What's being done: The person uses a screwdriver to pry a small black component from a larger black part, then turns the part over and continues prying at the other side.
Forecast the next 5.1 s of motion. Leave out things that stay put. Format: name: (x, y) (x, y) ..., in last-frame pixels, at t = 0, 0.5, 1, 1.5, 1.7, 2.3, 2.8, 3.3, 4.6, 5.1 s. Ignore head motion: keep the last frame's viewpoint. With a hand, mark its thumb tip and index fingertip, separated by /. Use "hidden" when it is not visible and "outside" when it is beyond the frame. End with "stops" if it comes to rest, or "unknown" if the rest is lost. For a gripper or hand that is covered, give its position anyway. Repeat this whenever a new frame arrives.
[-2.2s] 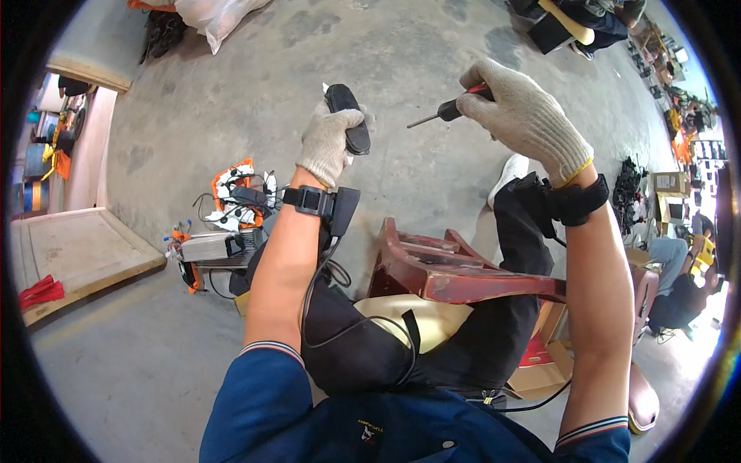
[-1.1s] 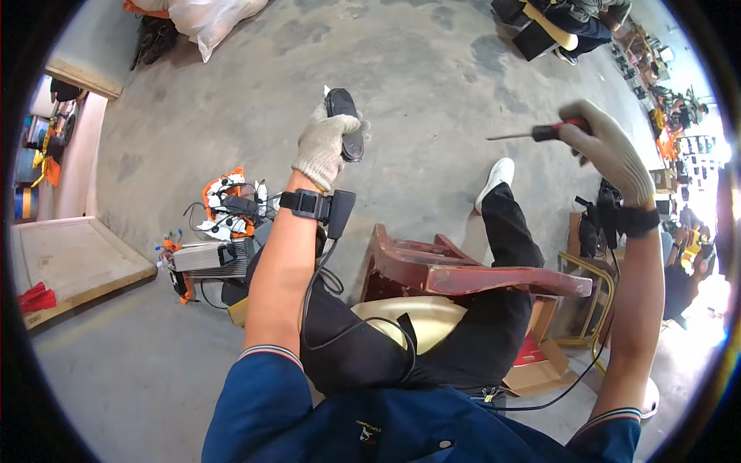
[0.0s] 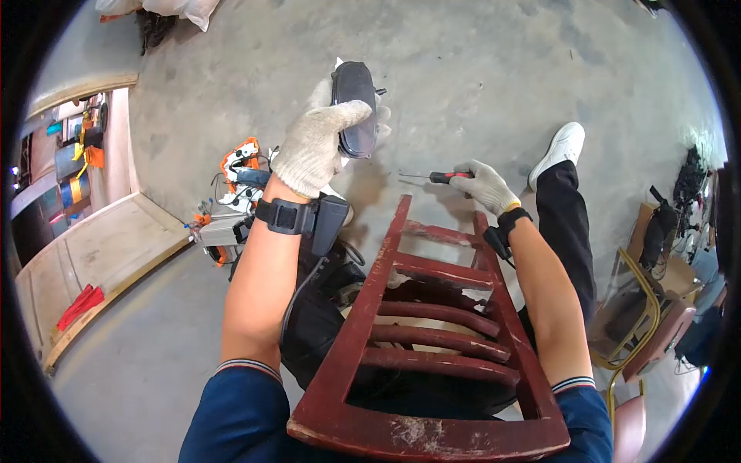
black oblong plastic part: (354, 108) (351, 108) (354, 110) (352, 114) (352, 114) (340, 117) (341, 116) (301, 110) stops
red and black screwdriver: (439, 177) (424, 178) (432, 174) (440, 177) (441, 176) (478, 145) (624, 104) (300, 51) hidden (39, 143)
left hand: (364, 110)/(362, 78) (363, 108)/(341, 69) (360, 110)/(370, 90) (357, 99)/(367, 96) (359, 100)/(367, 98) (314, 74)/(350, 93) (307, 75)/(344, 80) (249, 91)/(289, 75) (268, 84)/(290, 75) (252, 80)/(301, 75)
right hand: (454, 181)/(458, 175) (437, 184)/(442, 176) (447, 181)/(450, 173) (454, 184)/(459, 175) (455, 184)/(459, 175) (507, 155)/(504, 141) (707, 172)/(678, 104) outside unknown

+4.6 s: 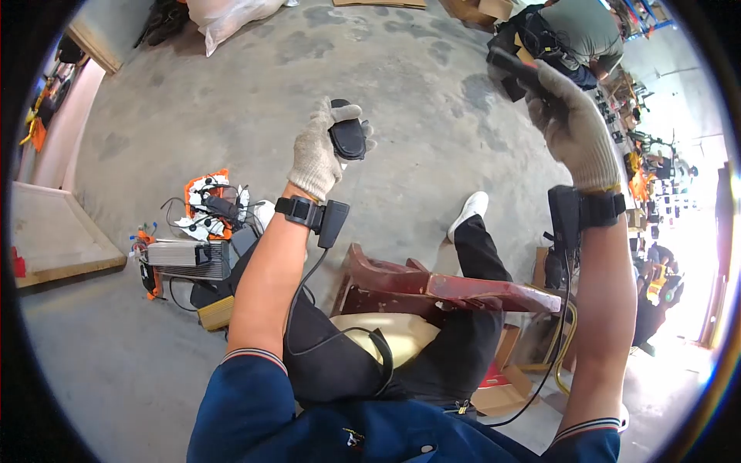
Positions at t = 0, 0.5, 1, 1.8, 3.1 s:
black oblong plastic part: (346, 131) (348, 132) (339, 131) (348, 134) (318, 125)
red and black screwdriver: (507, 64) (428, 36) (440, 37) (430, 109) (434, 123)
left hand: (337, 106)/(347, 108) (326, 98)/(354, 110) (321, 102)/(345, 107) (336, 107)/(354, 113) (322, 114)/(329, 110)
right hand: (544, 70)/(534, 70) outside (478, 51)/(474, 46) (478, 104)/(466, 96) (473, 109)/(465, 112)

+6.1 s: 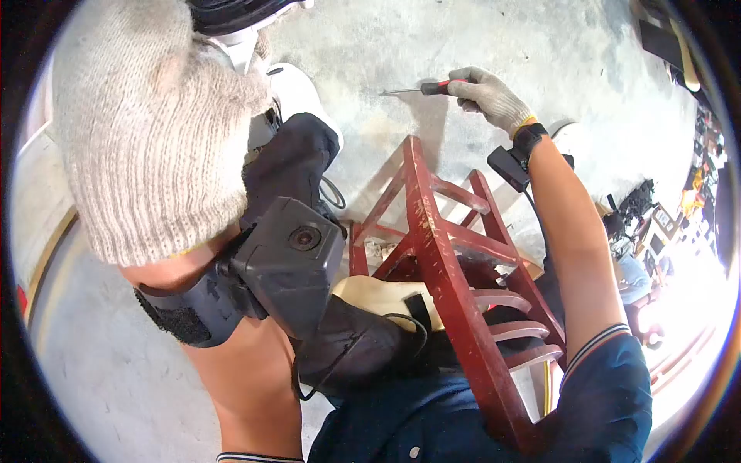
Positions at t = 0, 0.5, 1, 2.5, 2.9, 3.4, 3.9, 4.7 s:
black oblong plastic part: hidden hidden outside (574, 149) (579, 162) (572, 152) (578, 155) (580, 156)
red and black screwdriver: (428, 89) (430, 87) (444, 81) (697, 267) (697, 267) (698, 270) (701, 269) (702, 263)
right hand: (450, 87)/(448, 81) (450, 84)/(450, 79) (467, 77)/(465, 71) unknown

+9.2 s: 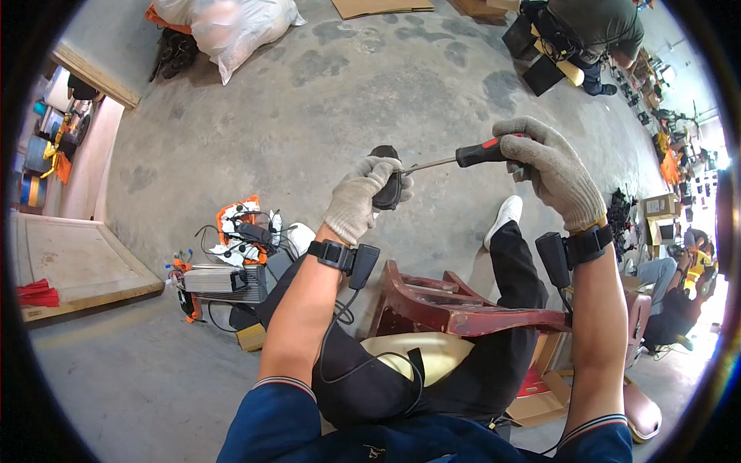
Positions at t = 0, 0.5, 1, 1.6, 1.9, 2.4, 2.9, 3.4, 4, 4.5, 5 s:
red and black screwdriver: (466, 157) (465, 157) (464, 158) (464, 153) (463, 154) (463, 155) (464, 154) (474, 144) (473, 142) (472, 139) (462, 143)
left hand: (387, 162)/(397, 167) (391, 164)/(400, 169) (391, 165)/(397, 171) (382, 161)/(393, 167) (379, 162)/(394, 166) (378, 161)/(393, 165) (382, 160)/(394, 165) (387, 163)/(395, 168) (398, 169)/(403, 170) (402, 173)/(406, 175) (408, 187)/(412, 190)

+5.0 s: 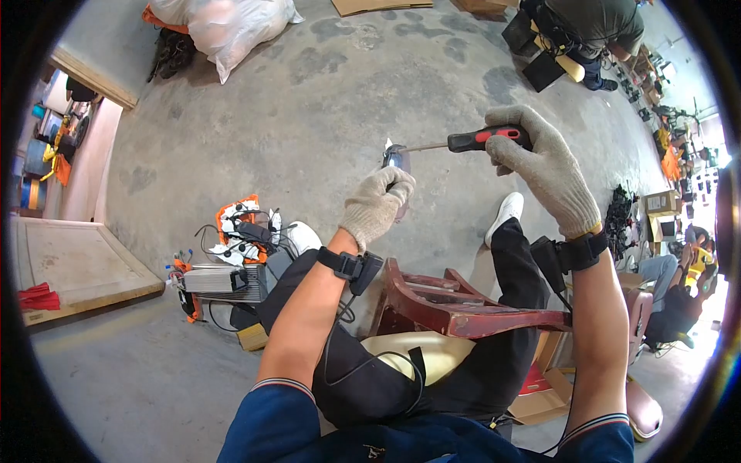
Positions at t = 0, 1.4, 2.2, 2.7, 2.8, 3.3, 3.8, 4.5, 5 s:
red and black screwdriver: (460, 142) (456, 154) stops
left hand: (407, 186)/(410, 189) (407, 194)/(411, 195) (404, 192)/(408, 195) (404, 195)/(407, 196) (403, 194)/(406, 195) (405, 195)/(408, 198) (406, 196)/(408, 197) (409, 196)/(410, 200) (413, 198)/(413, 203)
right hand: (493, 142)/(491, 123) (490, 155)/(488, 133) (485, 160)/(493, 141) (481, 153)/(491, 129) stops

